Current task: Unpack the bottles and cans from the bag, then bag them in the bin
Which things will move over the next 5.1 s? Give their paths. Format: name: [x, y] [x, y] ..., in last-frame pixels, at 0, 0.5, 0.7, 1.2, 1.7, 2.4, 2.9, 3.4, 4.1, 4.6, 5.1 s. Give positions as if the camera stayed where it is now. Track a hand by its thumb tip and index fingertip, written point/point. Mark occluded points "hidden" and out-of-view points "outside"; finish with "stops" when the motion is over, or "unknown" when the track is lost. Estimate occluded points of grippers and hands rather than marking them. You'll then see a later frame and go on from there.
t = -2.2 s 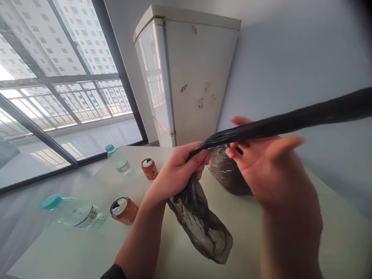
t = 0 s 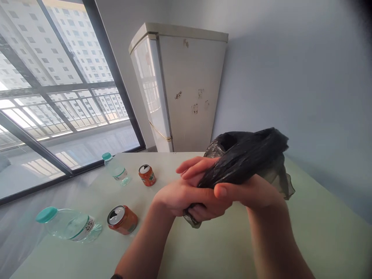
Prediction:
black plastic bag: [238, 161] [242, 148] [245, 144] [253, 147] [225, 176] [231, 178] [217, 183] [230, 182] [214, 134] [219, 141] [221, 145]
left hand: [235, 203]/[201, 200] [232, 175]/[219, 188] [224, 167]/[217, 185] [220, 172]/[213, 188] [220, 181]/[219, 195] [216, 185]/[217, 198] [239, 199]/[225, 173] [228, 190]/[217, 202] [201, 159]/[204, 163] [210, 161]/[207, 176] [217, 168]/[211, 186]
right hand: [214, 195]/[188, 176] [217, 147]/[202, 157] [208, 164]/[191, 158] [219, 146]/[197, 161] [276, 133]/[271, 165] [358, 127]/[304, 165] [283, 133]/[265, 174] [322, 124]/[287, 165] [213, 142]/[197, 151] [218, 140]/[209, 145] [210, 147]/[198, 151]

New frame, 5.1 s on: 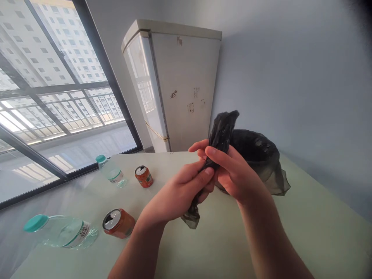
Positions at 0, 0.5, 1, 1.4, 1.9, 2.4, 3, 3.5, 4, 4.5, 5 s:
black plastic bag: [216, 143] [216, 148] [204, 172] [201, 165] [206, 155] [197, 157] [198, 160] [199, 158] [198, 160] [188, 153] [184, 151]
left hand: [213, 167]/[207, 187] [212, 166]/[208, 181] [212, 167]/[217, 176] [203, 177]/[201, 175] [201, 155]/[202, 162] [181, 147]/[185, 166] [175, 147]/[183, 159] [177, 146]/[177, 159] [179, 145]/[182, 154] [161, 149]/[164, 150] [158, 151]/[159, 148]
right hand: [205, 146]/[194, 151] [213, 138]/[203, 134] [207, 152]/[194, 145] [227, 150]/[209, 137] [215, 136]/[217, 153] [212, 136]/[209, 157] [218, 137]/[215, 148] [222, 137]/[222, 151] [216, 137]/[219, 150] [224, 132]/[216, 141] [185, 164]/[185, 160]

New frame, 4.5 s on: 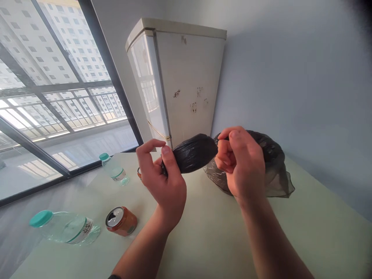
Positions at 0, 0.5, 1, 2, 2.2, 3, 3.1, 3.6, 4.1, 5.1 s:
black plastic bag: [193, 153] [188, 150] [209, 141] [193, 144] [197, 144] [184, 154] [181, 154] [206, 179] [317, 243] [316, 242]
left hand: [166, 148]/[169, 149] [163, 150]/[164, 147] [193, 147]/[195, 148] [198, 147]/[192, 139] [160, 136]/[173, 134] [177, 169]/[176, 182] [178, 169]/[177, 183] [179, 168]/[177, 182] [183, 169]/[179, 182] [187, 170]/[181, 182]
right hand: [230, 132]/[221, 141] [190, 163]/[190, 160] [219, 139]/[213, 140] [201, 154]/[197, 145] [204, 152]/[200, 143] [200, 153]/[192, 146] [199, 153]/[191, 148] [222, 175]/[220, 169] [311, 241]/[319, 237] [303, 246]/[333, 228]

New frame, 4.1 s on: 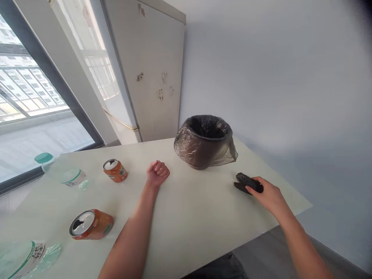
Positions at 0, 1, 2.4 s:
black plastic bag: [248, 184] [247, 184] [269, 189]
left hand: [156, 157]/[154, 170] [160, 157]/[156, 170] [183, 184]/[171, 182]
right hand: [245, 184]/[248, 181] [242, 189]/[254, 174] [222, 140]/[220, 143]

